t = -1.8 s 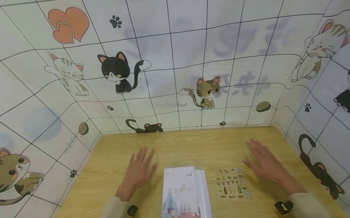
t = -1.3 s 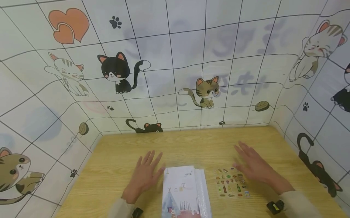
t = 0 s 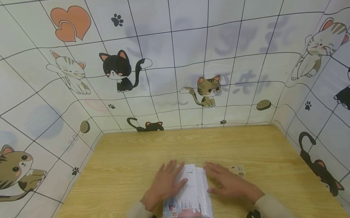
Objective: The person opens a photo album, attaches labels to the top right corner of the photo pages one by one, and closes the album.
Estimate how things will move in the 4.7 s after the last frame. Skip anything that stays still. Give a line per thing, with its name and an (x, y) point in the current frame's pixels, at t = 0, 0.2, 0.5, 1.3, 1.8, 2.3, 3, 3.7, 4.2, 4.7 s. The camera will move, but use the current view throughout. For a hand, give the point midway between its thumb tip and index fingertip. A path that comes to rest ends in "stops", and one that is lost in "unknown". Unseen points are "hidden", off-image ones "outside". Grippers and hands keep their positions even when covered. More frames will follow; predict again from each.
white photo album: (188, 191) (188, 191) (188, 191) (188, 191) (188, 189) (188, 189) (188, 188) (186, 187) (185, 187) (182, 187)
left hand: (187, 171) (191, 172) (193, 174) (200, 174) (201, 174) (198, 171) (192, 166) (181, 161) (173, 158) (159, 157)
right hand: (208, 178) (205, 181) (203, 184) stops

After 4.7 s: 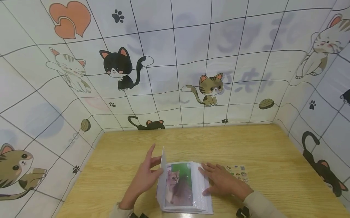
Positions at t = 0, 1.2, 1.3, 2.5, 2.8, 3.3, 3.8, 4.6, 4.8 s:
white photo album: (183, 187) (175, 186) (174, 186) (171, 185) stops
left hand: (160, 156) (142, 158) (141, 159) (135, 164) (135, 165) (135, 166) (134, 167) (136, 168) (136, 168)

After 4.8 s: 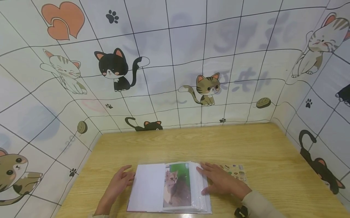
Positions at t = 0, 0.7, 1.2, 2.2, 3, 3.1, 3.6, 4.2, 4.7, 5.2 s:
left hand: (134, 170) (140, 168) (146, 168) (170, 171) (190, 179) (192, 180) (201, 184) (216, 194) (224, 201) (226, 204)
right hand: (201, 179) (201, 180) (202, 180) (212, 176) (218, 172) (218, 172) (219, 171) (223, 169) stops

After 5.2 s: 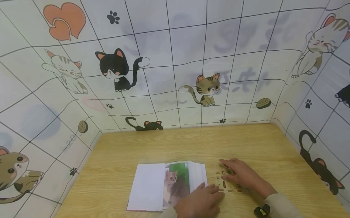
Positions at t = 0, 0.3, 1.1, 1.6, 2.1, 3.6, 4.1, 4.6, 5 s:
left hand: (225, 204) (225, 204) (225, 204) (225, 205) (224, 205) (218, 186) (213, 174) (213, 168) (212, 166)
right hand: (223, 169) (223, 169) (223, 168) (223, 167) (224, 164) (227, 161) (224, 161) (220, 162) (219, 162)

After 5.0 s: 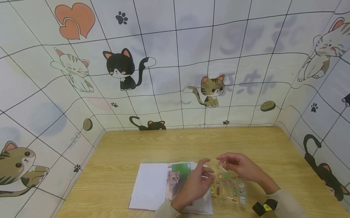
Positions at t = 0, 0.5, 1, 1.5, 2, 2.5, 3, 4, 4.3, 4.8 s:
clear sticker sheet: (227, 184) (226, 185) (222, 183) (222, 185) (221, 187) stops
right hand: (222, 163) (222, 163) (222, 164) (219, 166) (216, 168) (216, 169) (216, 169) (217, 170) stops

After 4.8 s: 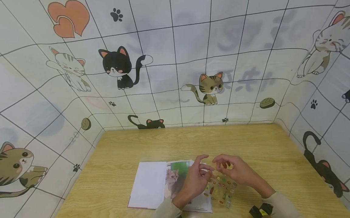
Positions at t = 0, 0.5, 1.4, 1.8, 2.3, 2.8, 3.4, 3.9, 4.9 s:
clear sticker sheet: (221, 187) (220, 186) (223, 183) (225, 183) (226, 184) (228, 185) stops
left hand: (213, 163) (212, 164) (213, 165) (213, 166) (214, 168) (215, 169) (217, 171) (218, 172) (206, 171)

